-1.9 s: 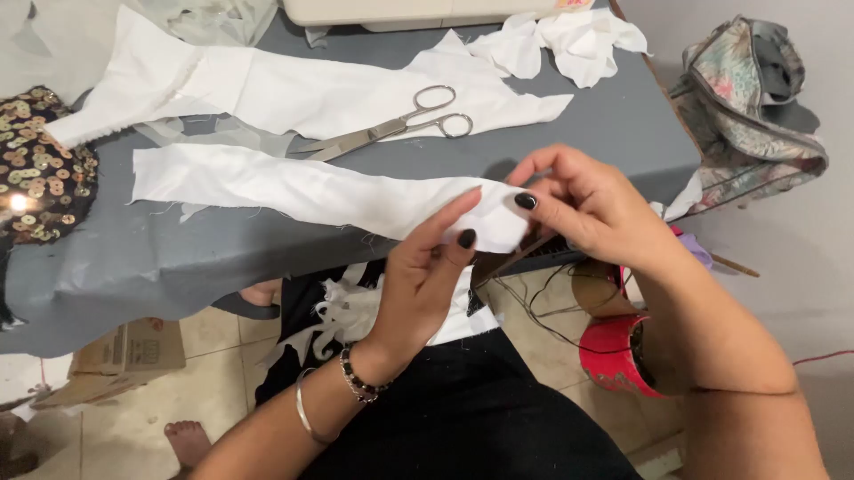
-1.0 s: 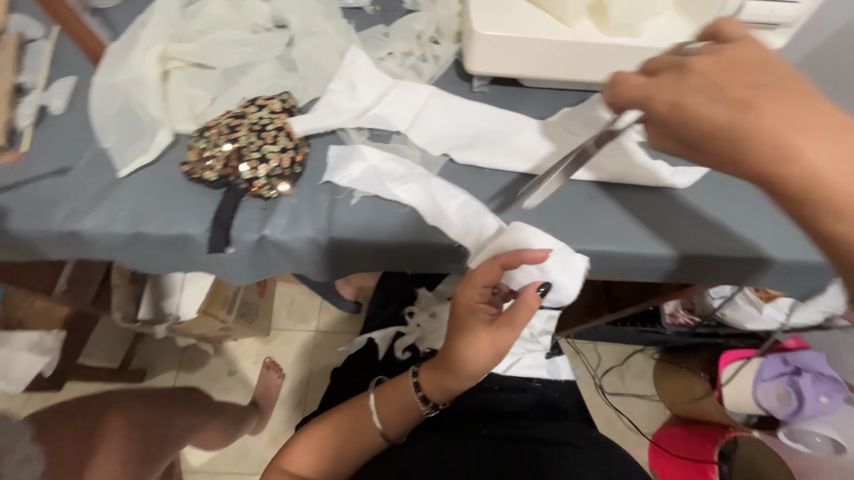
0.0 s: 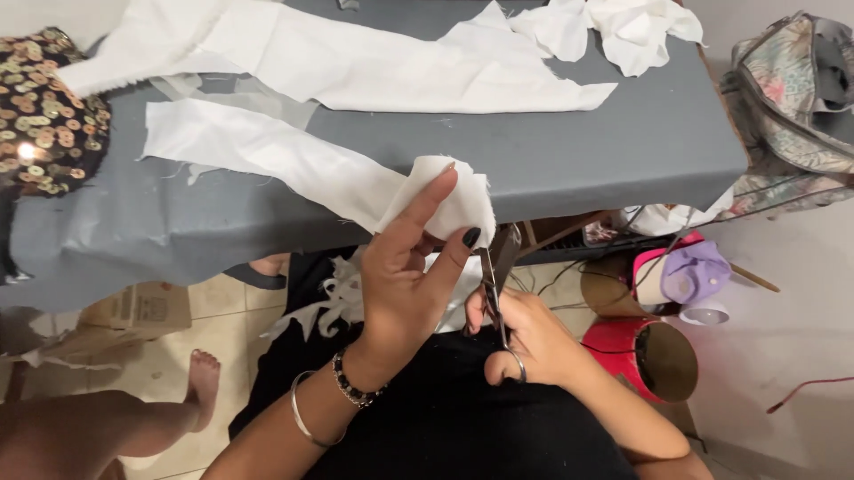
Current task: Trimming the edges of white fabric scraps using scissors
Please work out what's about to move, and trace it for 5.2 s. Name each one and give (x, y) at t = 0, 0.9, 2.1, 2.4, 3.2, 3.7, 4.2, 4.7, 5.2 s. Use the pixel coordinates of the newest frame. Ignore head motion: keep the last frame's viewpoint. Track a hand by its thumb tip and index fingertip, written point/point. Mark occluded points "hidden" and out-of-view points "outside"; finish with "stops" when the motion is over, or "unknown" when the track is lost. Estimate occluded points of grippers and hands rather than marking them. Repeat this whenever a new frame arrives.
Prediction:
metal scissors: (496, 291) (490, 284) (499, 284) (500, 279) (508, 284) (509, 288) (506, 288) (509, 287) (514, 290)
left hand: (468, 236)/(448, 179) (462, 250)/(439, 187) (471, 251)/(445, 181) (470, 251)/(442, 184) (478, 243)/(445, 180) (480, 264)/(464, 203) (478, 268)/(464, 207) (481, 269)/(470, 210) (475, 268)/(474, 208)
right hand: (490, 369)/(478, 328) (482, 357)/(482, 326) (489, 356)/(490, 327) (489, 354)/(491, 329) (494, 362)/(500, 337) (509, 373)/(499, 335) (507, 368)/(497, 340) (505, 367)/(496, 335) (511, 369)/(507, 341)

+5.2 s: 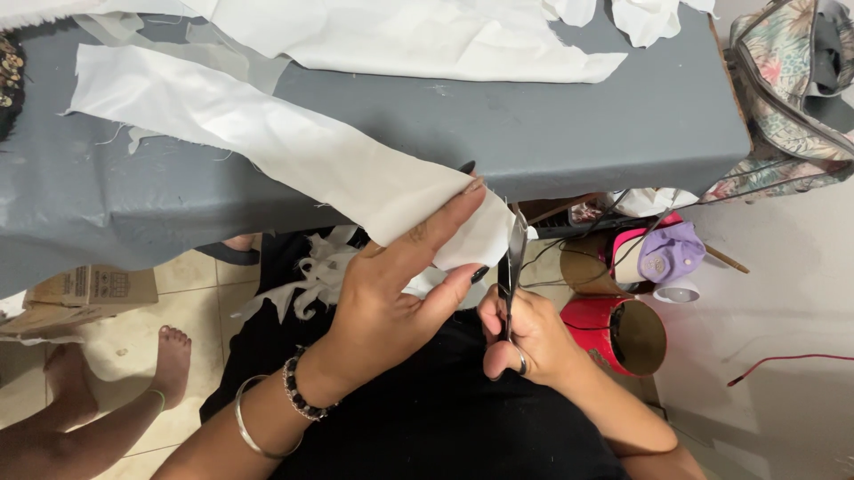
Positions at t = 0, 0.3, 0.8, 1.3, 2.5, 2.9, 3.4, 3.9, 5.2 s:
metal scissors: (510, 283) (514, 286) (518, 298) (517, 303) (511, 307) (510, 307) (515, 310) (523, 318) (521, 337)
long white fabric strip: (310, 149) (309, 149) (314, 149) (312, 151) (324, 155) (325, 157) (326, 157) (347, 171) (372, 197)
left hand: (470, 261)/(473, 194) (468, 265)/(477, 199) (463, 280)/(487, 210) (448, 286)/(486, 211) (458, 290)/(499, 228) (450, 291)/(495, 225) (440, 293)/(497, 234) (425, 310)/(491, 251) (425, 329)/(473, 272)
right hand: (502, 365)/(497, 332) (505, 371)/(504, 336) (513, 377)/(514, 343) (515, 384)/(520, 351) (515, 385)/(502, 344) (516, 383)/(503, 345) (523, 384)/(518, 348) (543, 396)/(540, 356) (553, 407)/(549, 366)

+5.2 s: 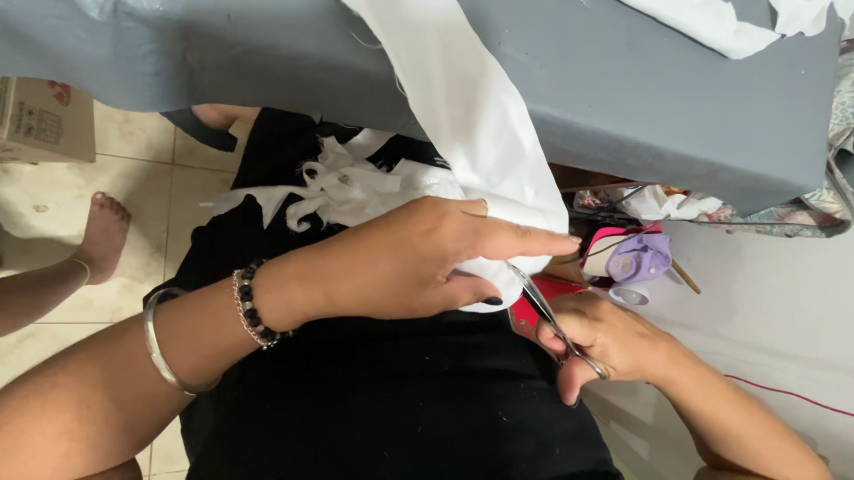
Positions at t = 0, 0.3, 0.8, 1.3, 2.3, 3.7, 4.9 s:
metal scissors: (547, 313) (546, 315) (542, 313) (543, 312) (548, 314) (538, 312) (681, 238)
long white fabric strip: (474, 113) (473, 115) (475, 120) (472, 120) (467, 118) (464, 111) (684, 52)
left hand: (488, 288)/(573, 240) (479, 292)/(578, 250) (476, 291)/(575, 243) (480, 306)/(571, 243) (463, 311)/(562, 255) (463, 298)/(569, 255) (539, 262)/(561, 172)
right hand: (570, 393)/(565, 349) (574, 395)/(557, 343) (564, 387)/(555, 343) (568, 387)/(566, 341) (573, 389)/(587, 342) (557, 386)/(571, 333) (558, 273)/(590, 270)

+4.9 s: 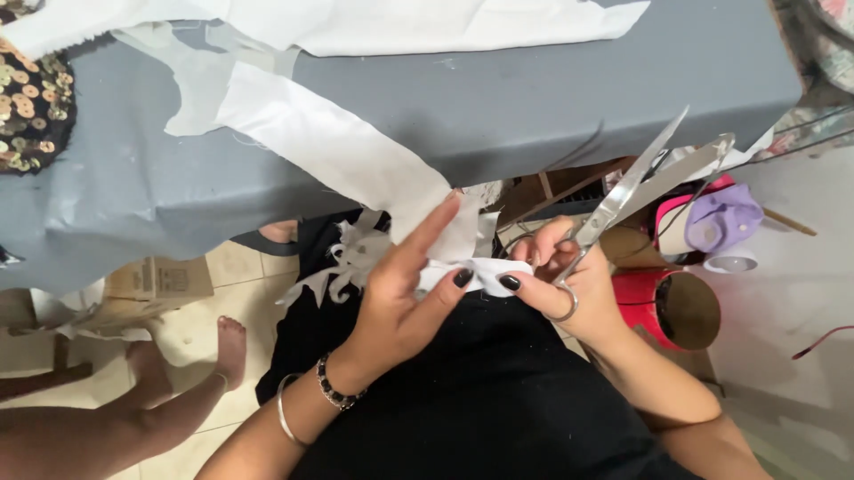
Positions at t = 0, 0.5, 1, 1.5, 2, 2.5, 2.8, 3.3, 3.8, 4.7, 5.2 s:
metal scissors: (610, 209) (580, 200) (637, 217) (595, 202) (589, 211) (598, 212) (601, 208) (627, 194) (518, 271) (517, 200) (518, 194)
long white fabric strip: (350, 153) (390, 169) (396, 177) (450, 208) (450, 208) (450, 208) (450, 208) (450, 208) hidden hidden hidden
small folded white fabric piece: (483, 276) (502, 281) (477, 251) (477, 251) (480, 254) (482, 253) (480, 250) (491, 254) (474, 134) (495, 122) (493, 119)
left hand: (462, 274)/(451, 202) (491, 268)/(519, 255) (447, 239)/(460, 216) (456, 243)/(463, 219) (463, 254)/(465, 214) (469, 261)/(464, 206) (476, 272)/(484, 242) (479, 275)/(485, 250) (471, 172)/(474, 126) (503, 161)/(489, 117) (505, 157)/(485, 109)
right hand: (515, 275)/(544, 263) (506, 248)/(532, 242) (537, 257)/(560, 249) (501, 257)/(532, 243) (500, 256)/(533, 247) (498, 257)/(536, 246) (499, 254)/(540, 243) (517, 242)/(550, 233) (536, 376)/(507, 319) (502, 309)/(484, 248) (499, 300)/(476, 240)

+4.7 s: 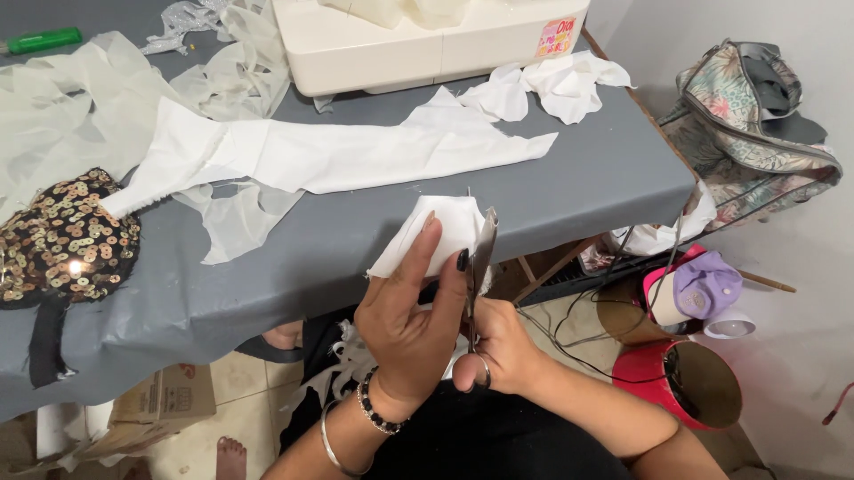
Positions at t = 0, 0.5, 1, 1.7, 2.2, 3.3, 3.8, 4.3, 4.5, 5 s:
metal scissors: (475, 287) (475, 282) (479, 283) (486, 297) (487, 317) (488, 321) (492, 334) (497, 347) (495, 347) (496, 357)
small folded white fabric piece: (438, 233) (436, 232) (433, 230) (429, 249) (426, 279) (425, 297) (421, 308) (418, 319) (413, 321) (406, 330)
left hand: (450, 259)/(431, 231) (450, 256)/(428, 227) (451, 263)/(428, 228) (445, 281)/(431, 247) (446, 313)/(437, 278) (441, 327)/(437, 293) (430, 342)/(426, 302) (425, 353)/(422, 315) (418, 357)/(416, 313) (411, 365)/(410, 319)
right hand: (470, 378)/(459, 331) (466, 370)/(450, 324) (472, 370)/(472, 339) (481, 385)/(487, 352) (505, 413)/(486, 367) (498, 406)/(486, 370) (505, 418)/(500, 380) (510, 426)/(514, 389) (511, 427)/(515, 391) (516, 433)/(523, 398)

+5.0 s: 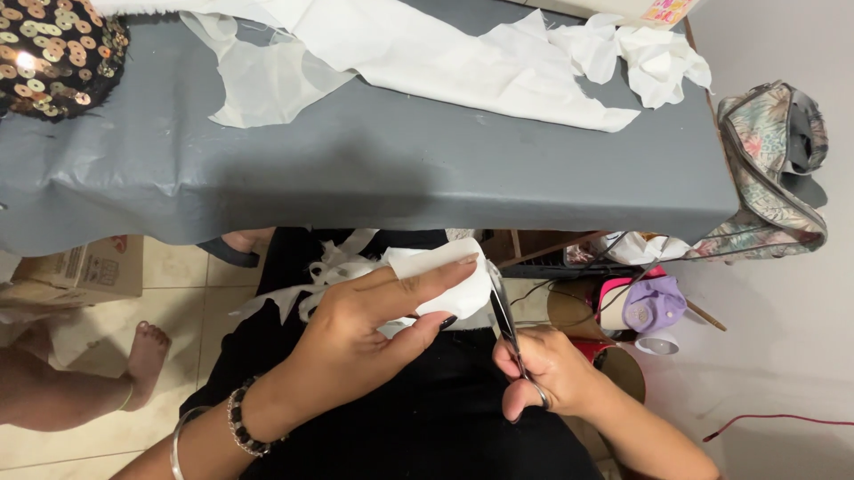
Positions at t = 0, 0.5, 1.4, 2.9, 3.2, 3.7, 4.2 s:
metal scissors: (506, 327) (507, 338) (576, 351) (560, 299) (505, 334) (500, 328) (498, 324)
small folded white fabric piece: (447, 277) (435, 292) (432, 309) (441, 310) (439, 285) (451, 281) (450, 281)
left hand: (438, 316)/(461, 267) (424, 325)/(457, 280) (421, 348)/(448, 293) (429, 330)/(444, 299) (420, 310)/(437, 275) (433, 306)/(456, 272) (431, 304)/(454, 270)
right hand: (513, 408)/(518, 373) (513, 418)/(527, 383) (588, 431)/(572, 397) (504, 347)/(509, 323) (530, 431)/(521, 379) (525, 406)/(507, 368) (518, 397)/(509, 367)

